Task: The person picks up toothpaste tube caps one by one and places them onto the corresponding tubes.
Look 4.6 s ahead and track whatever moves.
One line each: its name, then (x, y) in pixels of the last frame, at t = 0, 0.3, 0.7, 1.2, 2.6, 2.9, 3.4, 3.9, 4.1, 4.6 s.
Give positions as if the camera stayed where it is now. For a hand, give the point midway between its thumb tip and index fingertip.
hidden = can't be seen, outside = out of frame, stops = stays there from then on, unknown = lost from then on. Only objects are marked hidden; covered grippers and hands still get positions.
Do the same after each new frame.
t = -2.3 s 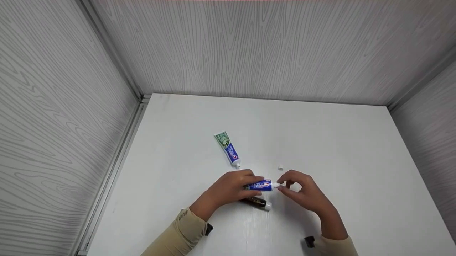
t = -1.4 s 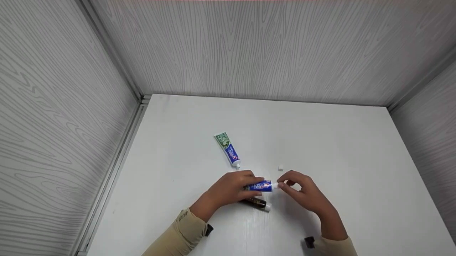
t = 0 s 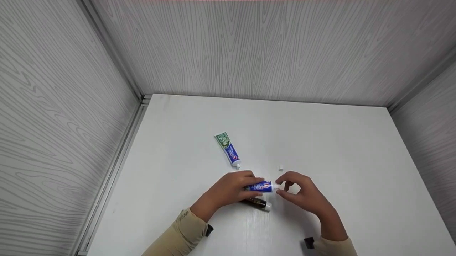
blue and green toothpaste tube: (254, 186) (255, 187) (255, 187) (255, 186) (248, 186) (245, 185) stops
small white toothpaste cap: (278, 187) (279, 188) (278, 188) (278, 187) (270, 188) (267, 188) (263, 190) stops
left hand: (260, 185) (261, 185) (261, 186) (261, 185) (253, 184) (251, 184) (249, 183) (248, 183) (248, 183) (246, 175)
right hand: (273, 185) (274, 186) (273, 186) (273, 185) (274, 181) (274, 182) (274, 182) (275, 181) (275, 181) (281, 176)

